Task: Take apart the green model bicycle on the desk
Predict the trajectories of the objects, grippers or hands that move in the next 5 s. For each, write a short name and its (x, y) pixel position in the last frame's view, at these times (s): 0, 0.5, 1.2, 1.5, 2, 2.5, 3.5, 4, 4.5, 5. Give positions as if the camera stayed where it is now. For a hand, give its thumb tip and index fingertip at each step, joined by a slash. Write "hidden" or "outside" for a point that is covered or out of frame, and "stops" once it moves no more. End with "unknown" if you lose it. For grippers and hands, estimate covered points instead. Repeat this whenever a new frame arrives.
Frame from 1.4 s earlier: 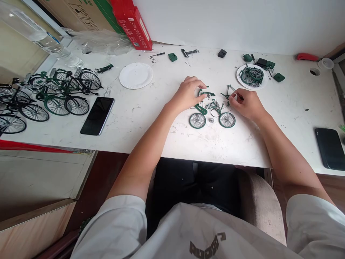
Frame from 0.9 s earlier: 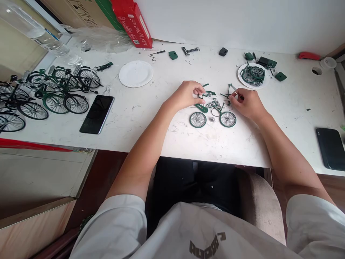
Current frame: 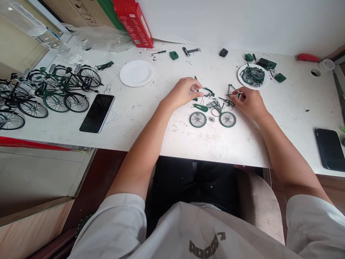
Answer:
green model bicycle frame: (231, 93) (233, 93) (235, 88) (233, 92) (226, 94) (224, 91) (209, 83) (205, 84) (211, 89) (212, 89)
small screwdriver: (237, 94) (237, 95) (239, 91) (240, 91) (241, 95) (237, 97) (239, 96) (230, 95) (229, 94) (225, 93)
curved green mudguard: (196, 79) (203, 85) (192, 90) stops
left hand: (203, 97)/(201, 92) (201, 96)/(201, 93) (200, 90)/(203, 90) (210, 93)/(211, 90) (221, 94)/(216, 97) (224, 85)/(216, 91) (215, 78)/(209, 81) (214, 84)/(214, 85) (220, 87)/(218, 91) (221, 87)/(218, 91)
right hand: (232, 97)/(233, 96) (232, 100)/(234, 97) (231, 95)/(236, 93) (231, 87)/(234, 93) (235, 89)/(234, 95) (233, 83)/(229, 95) (229, 93)/(230, 95) (230, 96)/(229, 99) (228, 93)/(225, 95) (226, 94)/(225, 96)

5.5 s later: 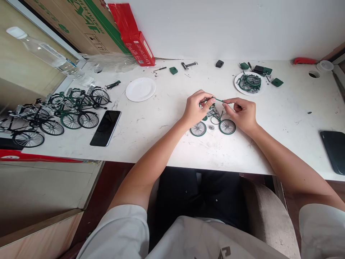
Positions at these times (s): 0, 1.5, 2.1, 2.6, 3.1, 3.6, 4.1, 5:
green model bicycle frame: (209, 100) (214, 107) (214, 109) (216, 109) (214, 99) (215, 106) (212, 105) (199, 94)
small screwdriver: (223, 101) (228, 106) (228, 106) (229, 105) hidden hidden hidden (226, 108)
left hand: (219, 99)/(214, 102) (218, 107)/(222, 103) (219, 107)/(223, 105) (219, 107)/(222, 105) (216, 97)/(208, 77) (222, 103)/(222, 102) (215, 99)/(216, 102) (206, 91)/(205, 97)
right hand: (222, 103)/(223, 103) (220, 105)/(223, 109) (219, 106)/(222, 109) (218, 106)/(222, 109) (233, 88)/(230, 103) (230, 90)/(224, 108) (223, 101)/(222, 108) (219, 113)/(221, 111)

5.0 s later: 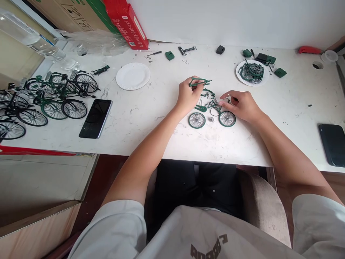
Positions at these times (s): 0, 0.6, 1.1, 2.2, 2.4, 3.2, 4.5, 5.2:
green model bicycle frame: (199, 83) (199, 85) (199, 84) (211, 87) (211, 88) (213, 92) (218, 97) (212, 89)
left hand: (206, 79)/(205, 86) (205, 81)/(202, 86) (202, 83)/(202, 83) (215, 90)/(210, 77) (212, 90)/(210, 78) (212, 93)/(213, 80) (212, 96)/(219, 88) (216, 89)/(217, 88)
right hand: (219, 104)/(222, 102) (217, 103)/(216, 102) (214, 94)/(207, 96) (217, 95)/(224, 96) (217, 96)/(223, 96) (217, 97)/(223, 97) (217, 98)/(222, 100) (218, 98)/(218, 95)

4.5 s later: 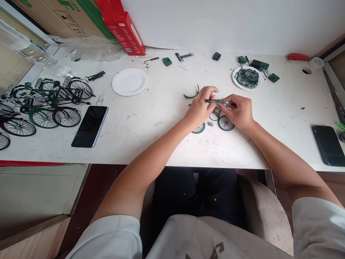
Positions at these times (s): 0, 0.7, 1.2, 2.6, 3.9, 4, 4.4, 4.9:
green model bicycle frame: (217, 101) (211, 94) (211, 96) (221, 97) (198, 78) stops
small screwdriver: (230, 106) (227, 102) (228, 103) (242, 95) (225, 102) (222, 103) (221, 107) (222, 106)
left hand: (210, 101)/(218, 93) (215, 95)/(215, 93) (215, 93)/(214, 99) (212, 83)/(212, 93) (207, 84)/(200, 87) stops
right hand: (216, 103)/(220, 105) (217, 104)/(216, 100) (218, 103)/(218, 100) (229, 91)/(227, 87) (219, 102)/(222, 104) (216, 104)/(218, 106) (215, 108)/(213, 108) (214, 107)/(214, 109)

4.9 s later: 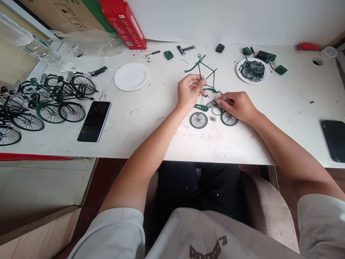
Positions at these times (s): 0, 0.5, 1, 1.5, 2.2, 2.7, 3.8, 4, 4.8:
green model bicycle frame: (202, 70) (201, 70) (201, 72) (186, 69) (178, 79) (173, 86) stops
small screwdriver: (225, 100) (224, 103) (226, 99) (226, 97) (225, 97) (225, 98) (227, 99) (227, 95) (234, 87)
green chain guard: (202, 107) (202, 107) (202, 107) (202, 107) (202, 107) (203, 108) (215, 98) (215, 94) (215, 100)
left hand: (208, 76)/(203, 80) (209, 75)/(202, 80) (209, 76)/(202, 80) (194, 63)/(188, 74) (195, 86)/(191, 83) (205, 107)/(197, 104) (210, 98)/(212, 96) (205, 97)/(208, 95) (199, 93)/(198, 93)
right hand: (217, 101)/(217, 104) (215, 106)/(220, 106) (216, 100)/(221, 105) (218, 97)/(219, 100) (217, 98)/(219, 100) (216, 99)/(218, 102) (217, 100)/(217, 100) (220, 95)/(221, 97) (227, 92)/(228, 90)

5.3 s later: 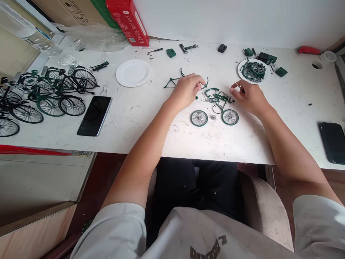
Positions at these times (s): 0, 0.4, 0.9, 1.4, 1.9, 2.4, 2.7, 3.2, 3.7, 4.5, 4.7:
small screwdriver: (239, 88) (235, 93) (232, 95) (234, 93) (235, 91) (234, 93) (233, 94) (248, 82) (241, 92) stops
curved green mudguard: (206, 83) (206, 83) (206, 83) (206, 83) (206, 83) (206, 83) (205, 83) (203, 83) (202, 83) (200, 88) (201, 80)
small silver metal part: (213, 117) (213, 117) (214, 116) (201, 96) hidden hidden hidden hidden hidden hidden hidden
left hand: (200, 90)/(204, 88) (205, 93)/(204, 93) (218, 124)/(214, 118) (204, 98)/(198, 97) (198, 89)/(192, 93) (198, 90)/(199, 89) (202, 96)/(211, 90) (201, 96)/(209, 89) (204, 88)/(207, 82) (206, 94)/(209, 89) (214, 105)/(217, 99)
right hand: (228, 90)/(231, 90) (225, 98)/(230, 99) (222, 103)/(227, 98) (226, 94)/(231, 99) (230, 93)/(232, 97) (224, 96)/(228, 95) (224, 97)/(227, 98) (237, 83)/(241, 89) (226, 98)/(236, 101) (232, 96)/(238, 99) (230, 96)/(236, 99)

